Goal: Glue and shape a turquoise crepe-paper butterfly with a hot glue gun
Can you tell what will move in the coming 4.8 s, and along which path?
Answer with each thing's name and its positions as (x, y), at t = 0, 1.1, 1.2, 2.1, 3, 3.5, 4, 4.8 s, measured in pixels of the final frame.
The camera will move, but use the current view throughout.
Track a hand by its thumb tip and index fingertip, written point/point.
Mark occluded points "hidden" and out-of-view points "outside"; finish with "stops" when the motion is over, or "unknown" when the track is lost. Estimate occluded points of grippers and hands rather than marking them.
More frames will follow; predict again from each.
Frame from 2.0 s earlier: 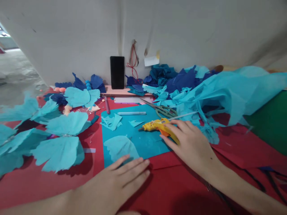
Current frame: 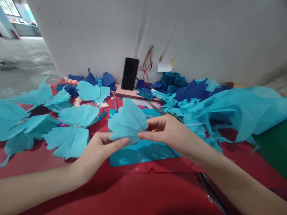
turquoise crepe-paper butterfly: (96, 92) (96, 92) (96, 92) hidden hidden hidden hidden (134, 150)
turquoise crepe-paper wing: (128, 122) (126, 131) (125, 131) (75, 98) (60, 76) (54, 74) (58, 69) (120, 158)
left hand: (131, 138)/(127, 151) (131, 138)/(126, 150) (131, 136)/(126, 148) (84, 94)/(83, 93) (69, 74)/(70, 77) (63, 69)/(62, 72) (67, 67)/(66, 69) (125, 158)/(119, 159)
right hand: (135, 139)/(149, 141) (138, 131)/(141, 133) (139, 128)/(140, 131) (90, 89)/(94, 92) (93, 79)/(95, 82) unknown

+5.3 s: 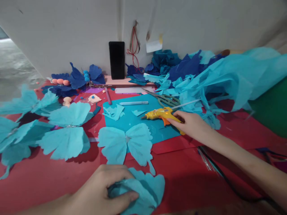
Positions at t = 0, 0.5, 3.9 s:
yellow hot glue gun: (165, 114) (165, 101) (150, 99)
turquoise crepe-paper butterfly: (127, 142) (127, 142) (140, 127)
turquoise crepe-paper wing: (140, 191) (135, 179) (79, 93)
left hand: (137, 193)/(136, 195) (137, 176)/(135, 182) (71, 90)/(70, 89)
right hand: (166, 119)/(171, 120) (167, 106)/(172, 103) (156, 123)/(149, 128)

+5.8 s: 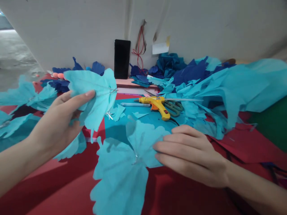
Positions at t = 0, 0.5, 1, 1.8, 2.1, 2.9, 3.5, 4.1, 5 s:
turquoise crepe-paper butterfly: (135, 160) (153, 136) (143, 140) (143, 144) stops
turquoise crepe-paper wing: hidden (78, 81) (100, 106) (126, 138) (128, 136) (122, 135) (122, 137) (124, 140) (123, 136)
turquoise crepe-paper wing with silver tie: hidden hidden hidden hidden (143, 124) (157, 113) (159, 117) (173, 145) (160, 147)
right hand: (167, 154)/(159, 159) (162, 133)/(168, 129) (148, 129)/(148, 125) (140, 136)/(145, 144) (144, 130)/(146, 129) (164, 109)/(162, 103) (166, 116)/(166, 115) (162, 129)/(167, 131) (162, 138)/(152, 129)

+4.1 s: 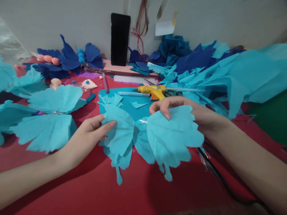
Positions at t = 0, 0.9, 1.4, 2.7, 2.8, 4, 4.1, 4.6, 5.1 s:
turquoise crepe-paper wing: (119, 131) (117, 126) (115, 116) (125, 137) (123, 136) (123, 143) (124, 144) (126, 151) (131, 148)
turquoise crepe-paper wing with silver tie: (173, 136) (157, 137) (157, 138) (109, 103) stops
left hand: (119, 121)/(116, 129) (120, 123)/(122, 126) (122, 120)/(118, 116) (127, 127)/(124, 107) (123, 123)/(120, 100) (111, 139)/(128, 138) (113, 143)/(128, 140) (116, 153)/(129, 143) (126, 147)/(131, 150)
right hand: (162, 118)/(168, 120) (161, 128)/(150, 119) (157, 127)/(150, 121) (148, 119)/(141, 120) (147, 126)/(143, 122) (149, 155)/(148, 130) (152, 154)/(149, 131) (148, 132)/(143, 138) (150, 126)/(145, 131)

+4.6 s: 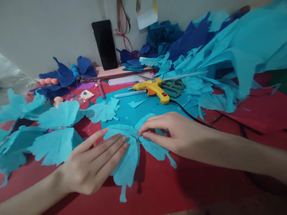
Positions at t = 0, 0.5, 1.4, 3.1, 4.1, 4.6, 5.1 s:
turquoise crepe-paper wing: (124, 155) (129, 151) (120, 150) (156, 153) (144, 135) (152, 133) (152, 134)
turquoise crepe-paper wing with silver tie: (103, 111) (103, 111) (97, 113) (104, 113) stops
left hand: (112, 159)/(127, 147) (121, 152)/(130, 153) (110, 156)/(116, 154) (145, 133)/(159, 132) (143, 182)/(155, 171) (140, 190)/(154, 178) (130, 156)/(136, 148)
right hand: (143, 133)/(140, 139) (144, 126)/(141, 132) (110, 115)/(119, 117) (146, 112)/(146, 125) (146, 140)/(149, 134) (152, 131)/(154, 119) (155, 130)/(152, 118)

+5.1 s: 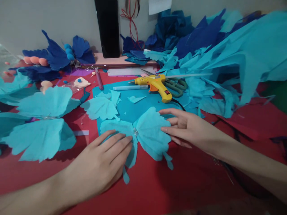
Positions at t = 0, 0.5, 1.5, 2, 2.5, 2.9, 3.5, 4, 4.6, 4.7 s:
yellow hot glue gun: (154, 82) (154, 82) (154, 82) (154, 82) (154, 82) (154, 82) (154, 82) (155, 80) (164, 69) (165, 71)
left hand: (127, 156)/(133, 147) (126, 155)/(133, 146) (129, 156)/(136, 140) (129, 156)/(137, 139) (127, 157)/(139, 139) (126, 155)/(140, 138) (124, 156)/(139, 140) (124, 154)/(132, 135) (120, 156)/(130, 133) (120, 156)/(130, 133)
right hand: (156, 129)/(152, 116) (159, 127)/(155, 115) (159, 126)/(154, 116) (158, 124)/(160, 116) (176, 93)/(175, 90) (165, 97)/(156, 93) (159, 124)/(147, 121) (156, 86)/(159, 87) (167, 80)/(166, 79) (165, 83)/(166, 84)

